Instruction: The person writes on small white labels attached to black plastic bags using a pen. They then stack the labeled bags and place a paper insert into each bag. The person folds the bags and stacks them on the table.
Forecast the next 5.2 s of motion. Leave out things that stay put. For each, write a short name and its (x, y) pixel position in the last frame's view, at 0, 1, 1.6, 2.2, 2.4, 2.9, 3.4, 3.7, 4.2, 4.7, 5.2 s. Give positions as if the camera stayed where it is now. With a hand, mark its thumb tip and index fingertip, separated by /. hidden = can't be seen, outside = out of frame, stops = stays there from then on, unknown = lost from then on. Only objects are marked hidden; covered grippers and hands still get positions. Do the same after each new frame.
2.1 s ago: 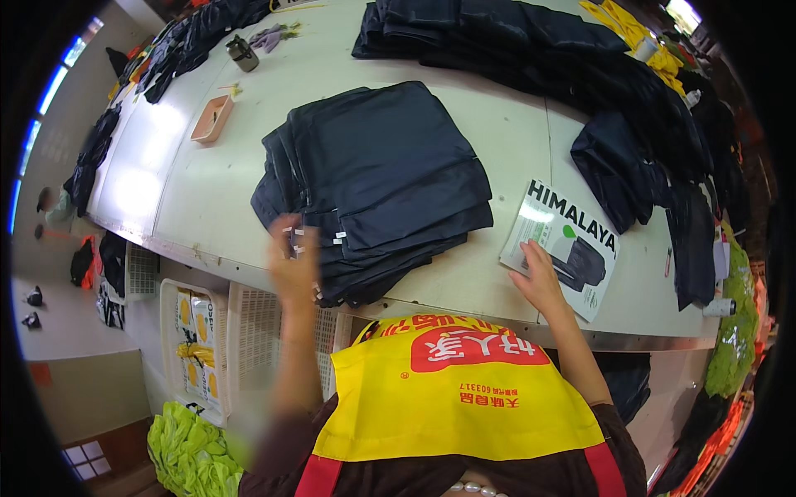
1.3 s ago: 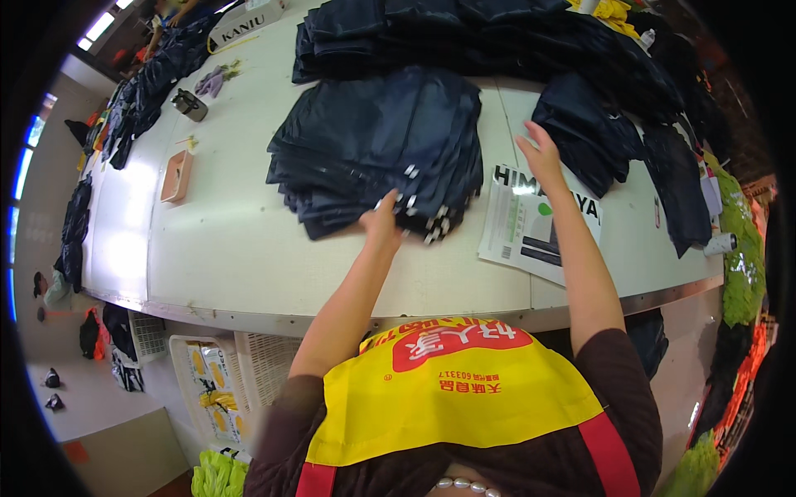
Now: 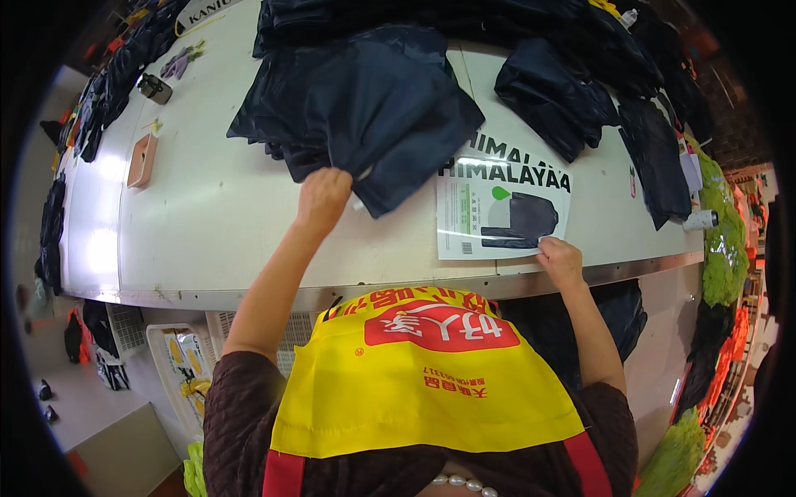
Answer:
dark navy bag: (392, 124) (318, 216) (314, 241) (302, 241) (296, 239) (309, 232) (295, 248) (295, 250) (287, 257) (288, 252) (224, 259)
HIMALAYA paper insert: (501, 209) (442, 222) (456, 255) (401, 274) (391, 265) (375, 269) (357, 261) (347, 257) (326, 252) hidden hidden
HIMALAYA paper insert: hidden (463, 230) (463, 230) (463, 230) (463, 230) (463, 230) (463, 230) (463, 230) (463, 230) (463, 230) (517, 192)
left hand: (347, 185)/(345, 187) (370, 240)/(363, 238) (354, 266)/(346, 264) (350, 265)/(344, 261) (347, 265)/(341, 261) (352, 268)/(346, 267) (341, 267)/(336, 265) (338, 267)/(334, 264) (331, 260)/(321, 236) (334, 269)/(323, 243) (256, 305)/(248, 282)
right hand: (542, 254)/(543, 248) (531, 211)/(528, 199) (519, 225)/(518, 219) (425, 218)/(436, 212) (400, 209)/(411, 204) (373, 211)/(384, 211) (375, 254)/(374, 254) (360, 239)/(360, 242) (343, 251)/(342, 237) (359, 253)/(349, 225) (541, 255)/(546, 223)

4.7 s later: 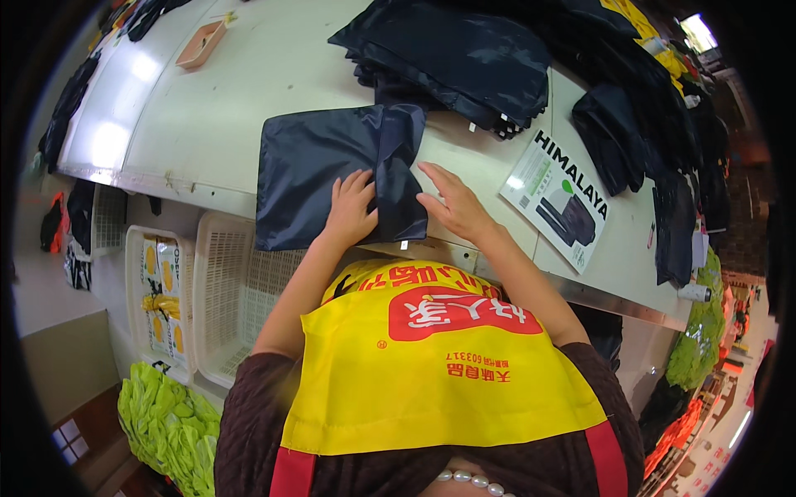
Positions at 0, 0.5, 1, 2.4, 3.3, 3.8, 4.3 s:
dark navy bag: (338, 176) (254, 171) (244, 117) stops
dark navy bag: hidden (449, 50) (449, 50) (347, 184) (367, 184) (372, 181) (365, 176)
HIMALAYA paper insert: (557, 199) (562, 201) (560, 199) (491, 195) (443, 210) (434, 202) (421, 183)
left hand: (378, 210)/(376, 181) (275, 224)/(274, 198) (394, 89)/(396, 71) (391, 186)/(384, 182) (406, 201)/(402, 201) (417, 197)/(413, 193) (410, 194)/(408, 172)
right hand: (423, 198)/(421, 168) (562, 264)/(574, 238) (572, 257)/(572, 252) (547, 183)/(539, 176) (471, 153)/(453, 158) (433, 194)/(428, 194) (419, 196)/(426, 192)

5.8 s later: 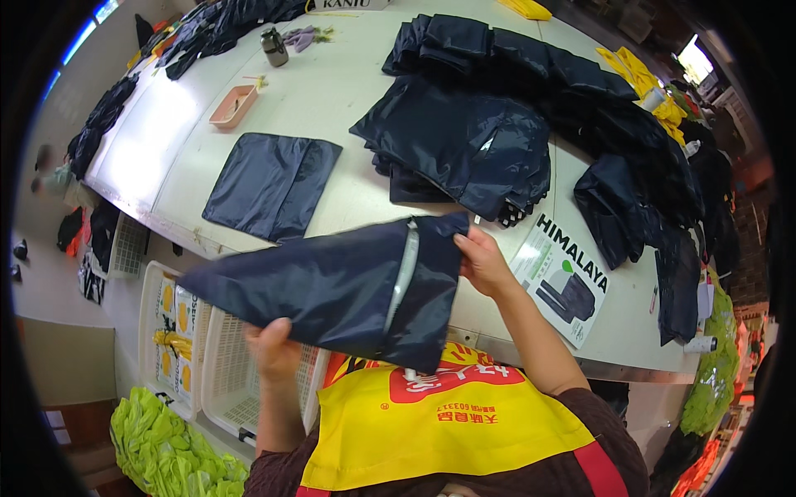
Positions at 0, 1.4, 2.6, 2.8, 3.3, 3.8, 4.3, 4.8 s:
stack of dark navy bags: (458, 149) (461, 138) (470, 112) (474, 118) (469, 130) stops
dark navy bag: (348, 288) (274, 201) stops
dark navy bag: (458, 139) (462, 134) (470, 109) (473, 115) (462, 149) (417, 238) stops
HIMALAYA paper insert: (563, 276) (563, 276) (563, 276) (563, 276) (556, 278) (557, 273) (566, 251) (580, 231)
left hand: (279, 327)/(268, 280) (424, 196)/(432, 155) (428, 155)/(438, 130) (424, 152)/(435, 137) (432, 196)/(434, 191) (384, 270)/(391, 263) (416, 242)/(410, 244) (420, 245)/(415, 246)
right hand: (455, 238)/(444, 233) (486, 221)/(493, 178) (493, 184)/(496, 145) (501, 199)/(517, 165) (551, 334)/(565, 308) (562, 322)/(564, 321) (611, 281)/(611, 275) (626, 276)/(626, 273)

